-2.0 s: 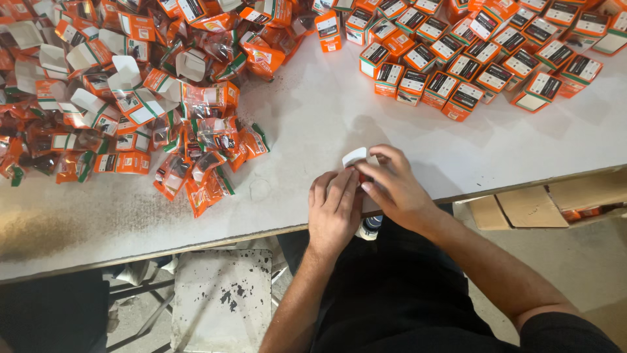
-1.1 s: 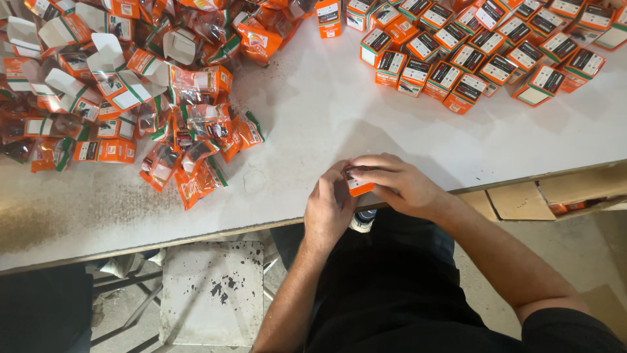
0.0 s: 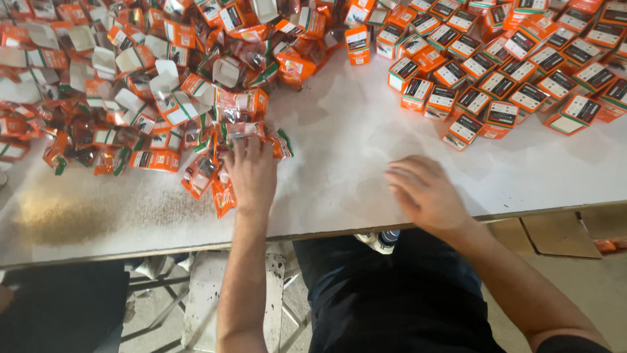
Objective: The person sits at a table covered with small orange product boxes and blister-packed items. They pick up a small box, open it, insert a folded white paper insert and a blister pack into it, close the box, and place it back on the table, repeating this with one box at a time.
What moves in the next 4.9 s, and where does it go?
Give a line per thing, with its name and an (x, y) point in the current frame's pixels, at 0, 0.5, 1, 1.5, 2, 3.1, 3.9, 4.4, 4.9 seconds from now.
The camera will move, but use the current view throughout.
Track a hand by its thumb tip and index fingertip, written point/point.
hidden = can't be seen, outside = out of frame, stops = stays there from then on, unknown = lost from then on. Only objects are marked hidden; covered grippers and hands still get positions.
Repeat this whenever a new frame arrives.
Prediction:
small orange product box: (358, 45) (358, 45) (368, 136) (375, 197) (370, 193) (374, 196) (378, 183) (376, 190) (374, 197)
orange and clear plastic packet: (275, 145) hidden hidden hidden (401, 189) (397, 174) (433, 183) (374, 190) (370, 195)
left hand: (274, 158)/(267, 140) (347, 64)/(345, 52) (372, 140)/(367, 131) (370, 226)/(370, 200) (351, 219)/(358, 199) (370, 223)/(371, 191) (372, 208)/(361, 170) (387, 204)/(361, 174) (379, 208)/(366, 187)
right hand: (393, 191)/(388, 173) (371, 197)/(367, 168) (408, 191)/(388, 176) (384, 199)/(388, 194) (390, 188)/(390, 184) (394, 206)/(389, 168) (427, 194)/(438, 165) (377, 197)/(375, 181) (376, 219)/(373, 188)

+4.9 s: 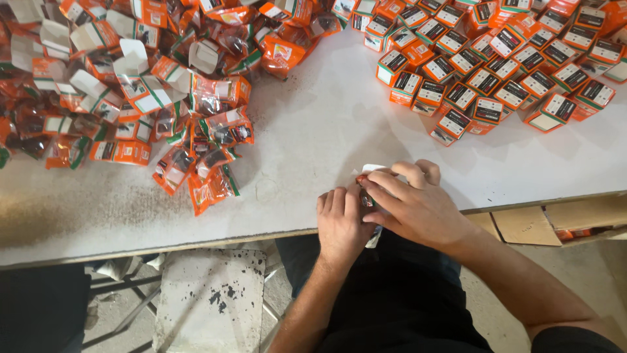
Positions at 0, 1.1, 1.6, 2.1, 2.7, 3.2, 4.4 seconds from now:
small orange product box: (368, 194) (372, 190) (374, 192) (372, 198) (381, 180) (426, 117) (426, 117)
orange and clear plastic packet: (213, 188) (213, 188) (213, 188) (213, 188) (213, 188) (330, 203) (389, 205)
left hand: (370, 205)/(359, 183) (373, 212)/(369, 190) (377, 212)/(366, 200) (373, 213)/(361, 191) (357, 220)/(358, 206) (310, 202)/(307, 183) (365, 216)/(349, 187)
right hand: (371, 217)/(368, 185) (382, 201)/(373, 188) (385, 202)/(379, 178) (382, 207)/(373, 196) (399, 196)/(383, 180) (335, 224)/(322, 183) (372, 201)/(379, 196)

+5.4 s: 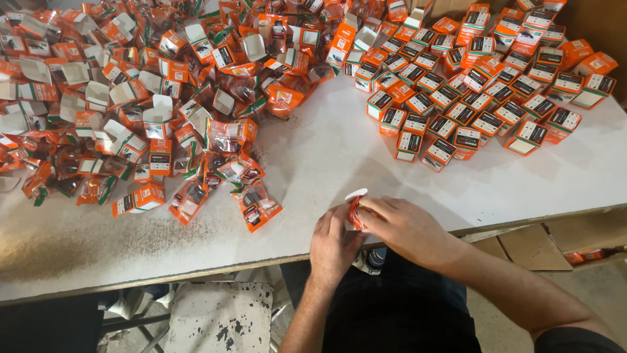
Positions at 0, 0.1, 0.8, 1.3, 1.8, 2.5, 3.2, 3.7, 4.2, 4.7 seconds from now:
small orange product box: (353, 214) (354, 214) (356, 212) (360, 213) (365, 226) (363, 222) (399, 164) stops
small orange product box: (196, 116) (196, 116) (196, 116) (196, 116) (196, 116) (196, 116) (196, 116) (194, 113) (343, 217) (354, 220)
orange and clear plastic packet: (257, 205) (257, 205) (257, 205) (257, 205) (257, 205) (257, 205) (322, 187) hidden hidden hidden
left hand: (366, 232)/(348, 202) (368, 233)/(347, 203) (359, 232)/(353, 215) (360, 230)/(357, 216) (364, 240)/(352, 232) (364, 239)/(357, 230) (314, 212)/(314, 201) (196, 125)/(189, 100) (345, 235)/(331, 209) (343, 229)/(338, 224)
right hand: (370, 230)/(359, 216) (371, 229)/(359, 217) (372, 231)/(360, 215) (386, 221)/(382, 197) (368, 227)/(374, 199) (365, 239)/(360, 224) (329, 227)/(322, 192) (362, 246)/(356, 224) (351, 252)/(339, 232) (368, 214)/(367, 205)

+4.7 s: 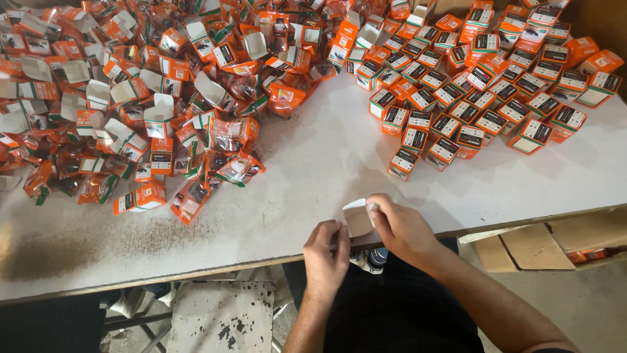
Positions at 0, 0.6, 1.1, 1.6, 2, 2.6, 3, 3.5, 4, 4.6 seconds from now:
small orange product box: (358, 220) (350, 204) (357, 205) (359, 206) (364, 208) (362, 209) (370, 217) (368, 214) (364, 214) (375, 167)
orange and clear plastic packet: (240, 170) (240, 170) (240, 170) (240, 170) (240, 170) (240, 170) (240, 170) (240, 170) (240, 170) (303, 189)
left hand: (346, 228)/(341, 224) (361, 235)/(350, 200) (365, 228)/(353, 202) (364, 233)/(357, 212) (364, 230)/(365, 212) (366, 229)/(359, 214) (366, 232)/(350, 206) (368, 230)/(352, 204) (363, 229)/(358, 210) (298, 201)/(300, 182)
right hand: (372, 214)/(370, 204) (349, 225)/(347, 207) (360, 209)/(360, 199) (365, 220)/(365, 204) (377, 225)/(379, 197) (368, 208)/(368, 190) (374, 234)/(367, 210) (372, 225)/(365, 211) (379, 229)/(372, 220) (337, 226)/(335, 190)

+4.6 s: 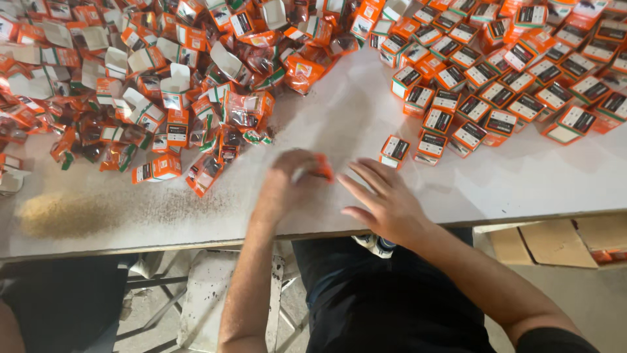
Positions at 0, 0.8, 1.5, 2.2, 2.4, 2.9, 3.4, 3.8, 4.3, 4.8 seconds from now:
small orange product box: hidden hidden (372, 185) (378, 209) (377, 208) (380, 202) (370, 193) (378, 196) (371, 200) (371, 195)
orange and clear plastic packet: (315, 169) hidden hidden hidden hidden hidden (373, 204) (382, 200) (371, 207) hidden
left hand: (310, 181)/(313, 161) (260, 98)/(259, 85) (380, 229)/(363, 192) (388, 234)/(372, 207) (370, 223)/(370, 212) (384, 220)/(368, 205) (382, 220)/(370, 186) (384, 215)/(378, 189) (376, 225)/(357, 204) (377, 222)/(378, 205)
right hand: (347, 209)/(348, 173) (371, 225)/(353, 205) (369, 206)/(372, 177) (384, 215)/(388, 203) (397, 209)/(393, 199) (398, 198)/(399, 188) (376, 204)/(376, 183) (395, 209)/(389, 191) (379, 218)/(376, 198) (382, 215)/(374, 196)

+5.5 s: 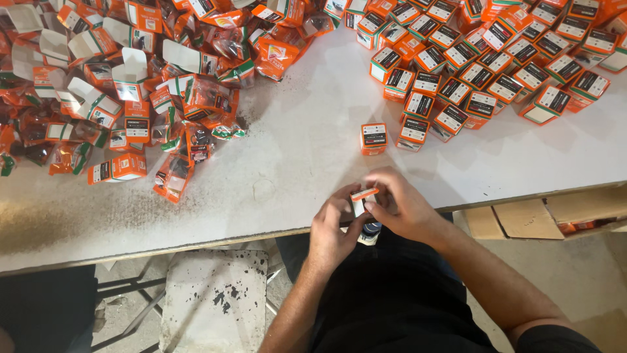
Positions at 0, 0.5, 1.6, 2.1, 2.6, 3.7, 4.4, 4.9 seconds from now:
small orange product box: (363, 202) (359, 202) (445, 147) stops
small orange product box: (118, 169) (118, 169) hidden (119, 172) (263, 199) (373, 207) (353, 202) (355, 188)
orange and clear plastic packet: hidden hidden (345, 174) (356, 184) (367, 195) hidden (360, 200) (356, 194)
left hand: (367, 213)/(346, 204) (368, 214)/(341, 197) (138, 143)/(107, 140) (152, 168)/(118, 151) (287, 205)/(254, 184) (370, 222)/(359, 211) (365, 209)/(353, 178) (364, 211)/(350, 192)
right hand: (369, 208)/(363, 188) (366, 215)/(361, 203) (331, 199)/(336, 181) (360, 203)/(350, 194) (354, 199)/(347, 182) (386, 204)/(372, 163) (362, 204)/(371, 181) (367, 201)/(361, 185)

